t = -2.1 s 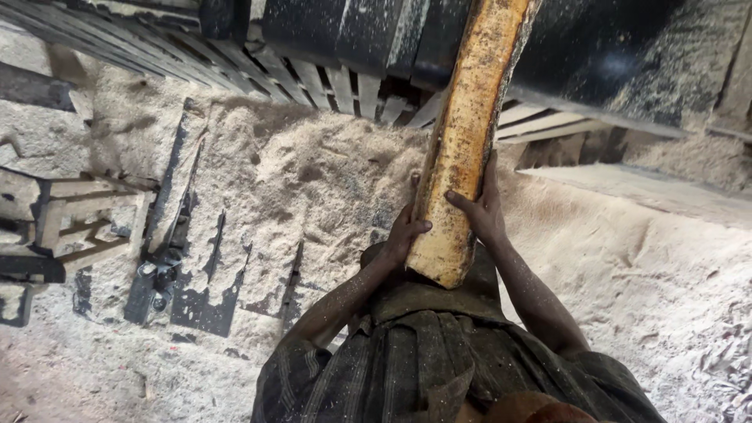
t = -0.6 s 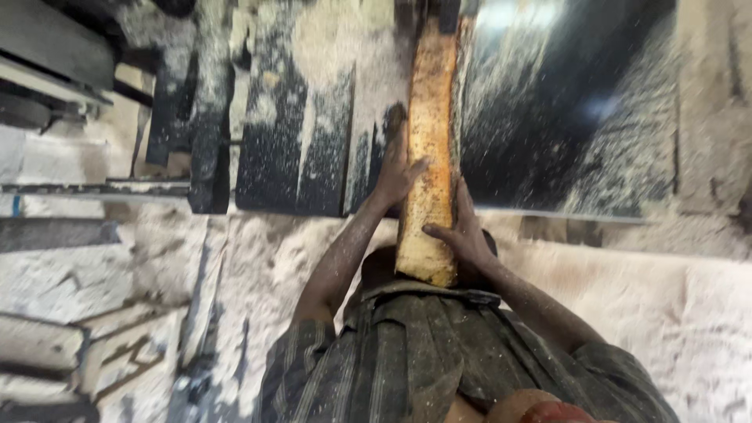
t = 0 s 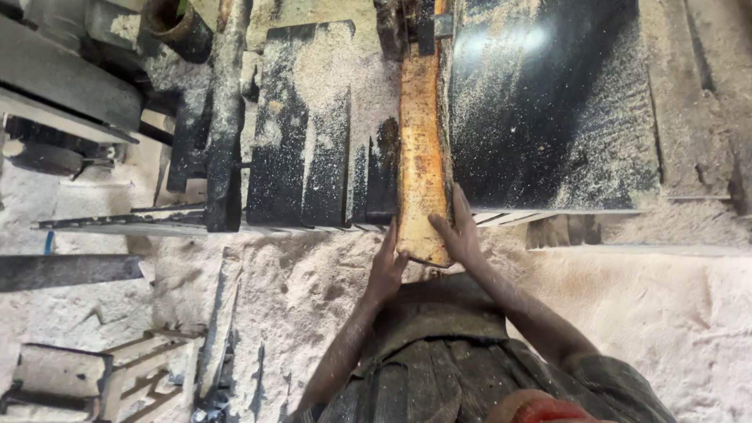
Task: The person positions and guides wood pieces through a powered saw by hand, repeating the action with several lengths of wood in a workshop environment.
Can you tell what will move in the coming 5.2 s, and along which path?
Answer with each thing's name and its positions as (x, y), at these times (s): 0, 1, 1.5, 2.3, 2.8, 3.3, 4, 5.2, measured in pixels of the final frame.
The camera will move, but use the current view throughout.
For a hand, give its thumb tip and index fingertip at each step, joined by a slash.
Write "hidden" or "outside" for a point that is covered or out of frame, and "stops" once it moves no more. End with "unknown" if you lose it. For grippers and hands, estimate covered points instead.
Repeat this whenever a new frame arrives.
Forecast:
orange bark-edged timber: (424, 147) (439, 112) (443, 94) (451, 32) (418, 46) (521, 79) (429, 268) (417, 189)
left hand: (410, 248)/(392, 217) (412, 203)/(407, 183) (418, 167)/(410, 149) (424, 149)/(410, 129) (415, 150)/(401, 126) (431, 226)/(399, 194) (414, 374)/(419, 344) (410, 303)/(391, 262)
right hand: (431, 216)/(462, 186) (461, 186)/(474, 156) (470, 143)/(473, 122) outside (565, 44)/(589, 41) (506, 76)/(565, 28) (409, 361)/(452, 298) (399, 289)/(438, 234)

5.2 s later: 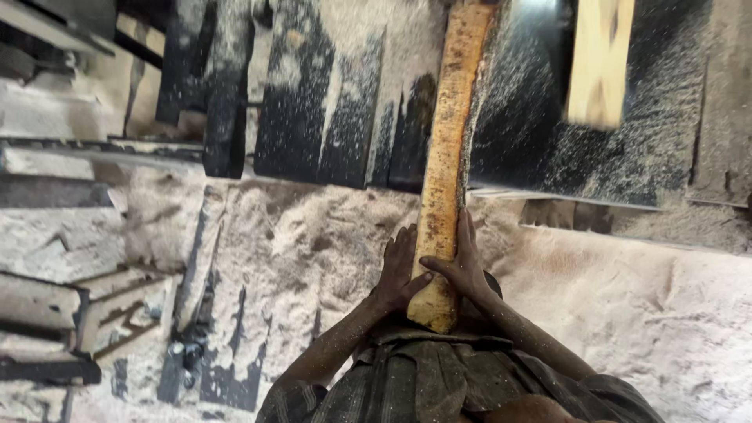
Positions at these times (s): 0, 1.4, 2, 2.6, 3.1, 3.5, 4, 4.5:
orange bark-edged timber: (452, 159) (474, 131) (481, 76) (611, 67) stops
pale sawn plank with dark streak: (600, 59) (600, 59) (600, 59) (578, 95) (474, 218) (405, 217) (408, 129) (419, 71)
left hand: (431, 276)/(413, 233) (411, 239)/(414, 216) (407, 173)/(416, 147) (433, 151)/(421, 121) (450, 338)/(441, 280) (386, 335)/(376, 299) (374, 271)/(375, 244) (396, 178)/(393, 150)
right hand: (423, 263)/(467, 209) (420, 252)/(462, 229) (462, 150)/(471, 128) (541, 120)/(598, 84) (444, 270)/(480, 232) (403, 300)/(430, 249) (407, 237)/(428, 179) (423, 129)/(440, 78)

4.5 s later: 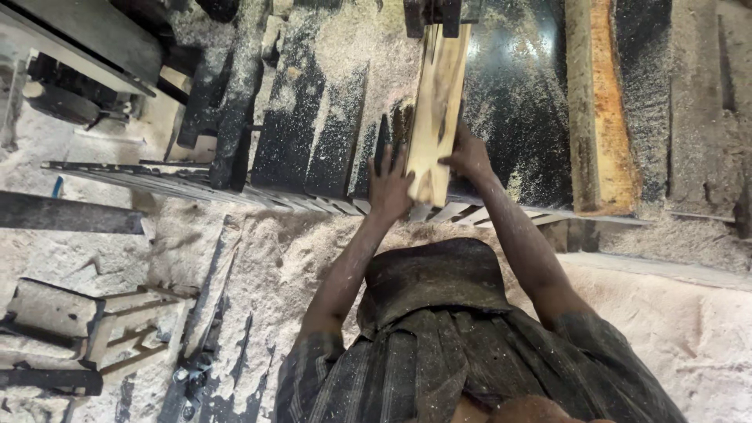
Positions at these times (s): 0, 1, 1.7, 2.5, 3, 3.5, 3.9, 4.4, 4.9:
orange bark-edged timber: (600, 106) (508, 211) (357, 279) (407, 208) (415, 154) (416, 154) (445, 177) (470, 131) (472, 99)
left hand: (414, 205)/(412, 179) (464, 252)/(455, 230) (399, 344)/(398, 308) (420, 318)/(419, 281) (420, 258)/(427, 234) (435, 291)/(410, 233) (437, 294)/(417, 252) (451, 251)/(436, 207) (460, 204)/(440, 156)
right hand: (440, 162)/(456, 118) (462, 225)/(514, 192) (383, 317)/(433, 262) (405, 289)/(455, 237) (405, 228)/(455, 184) (417, 245)/(453, 203) (429, 284)/(442, 268) (454, 226)/(473, 199) (471, 175)/(482, 150)

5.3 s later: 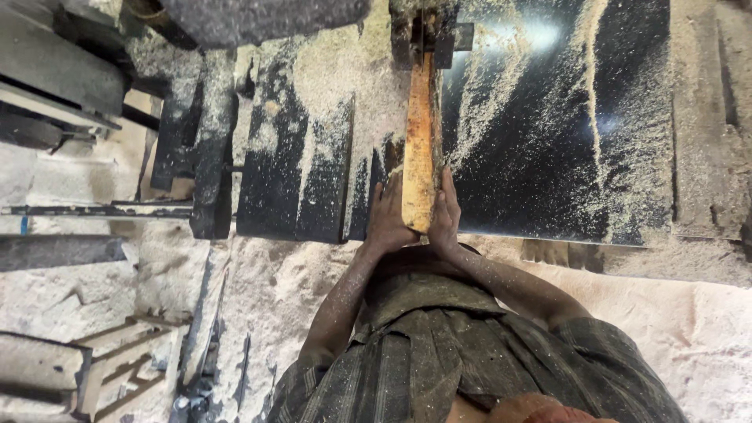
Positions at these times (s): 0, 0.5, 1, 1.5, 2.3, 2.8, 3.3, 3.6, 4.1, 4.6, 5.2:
orange bark-edged timber: (421, 141) (422, 141) (413, 106) (410, 69) (510, 86) (455, 208) (384, 261) (387, 247) (402, 214) (388, 203) (393, 176)
left hand: (427, 229)/(403, 177) (424, 221)/(403, 163) (401, 181)/(387, 144) (392, 173)/(380, 145) (365, 300)/(350, 286) (449, 296)/(434, 264) (393, 382)/(390, 338) (391, 378)/(389, 331) (398, 366)/(396, 321) (391, 320)/(395, 289) (400, 312)/(381, 264)
right hand: (442, 192)/(445, 171) (446, 174)/(447, 155) (447, 119)/(449, 106) (485, 115)/(494, 99) (526, 83)/(567, 63) (443, 242)/(476, 206) (369, 346)/(406, 283) (369, 339)/(407, 276) (377, 327)/(415, 266) (362, 291)/(402, 232) (367, 252)/(409, 206)

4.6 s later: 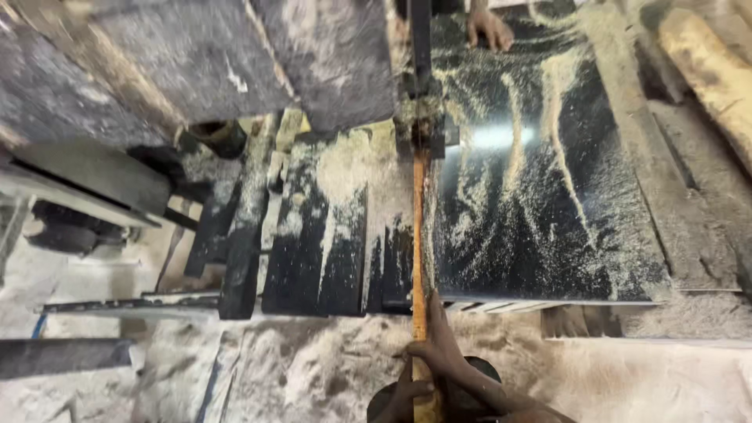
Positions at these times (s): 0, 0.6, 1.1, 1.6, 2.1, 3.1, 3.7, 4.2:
orange bark-edged timber: (422, 258) (427, 234) (437, 239) (439, 215) (438, 200) (422, 149) (426, 130) (426, 130)
left hand: (429, 376)/(430, 344) (440, 365)/(417, 318) (448, 371)/(417, 328) (451, 335)/(419, 290) (445, 291)/(418, 249) (425, 174)/(410, 144) (411, 286)/(401, 261) (384, 403)/(381, 407)
right hand: (401, 345)/(435, 285) (403, 306)/(440, 261) (424, 342)/(451, 303) (426, 302)/(451, 265) (426, 258)/(452, 223) (442, 141)/(454, 137) (480, 234)/(497, 215) (487, 234)/(499, 221)

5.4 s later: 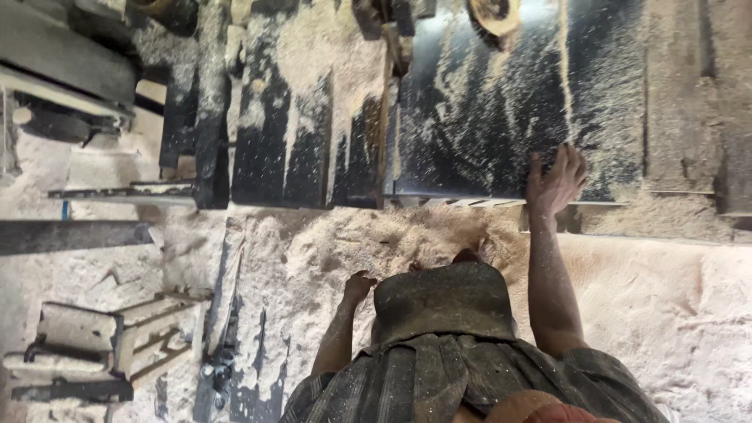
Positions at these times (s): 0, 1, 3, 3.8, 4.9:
wide tapered wood slab: hidden (741, 87) (717, 133) (587, 216) (672, 163)
left hand: (388, 276)/(383, 272) (412, 246)/(425, 239) (706, 222)/(686, 208) (574, 294)/(546, 241) (571, 72)/(551, 81)
right hand: (533, 153)/(562, 146) outside (653, 154)/(703, 118) (579, 298)/(605, 283) (660, 273)/(602, 255)

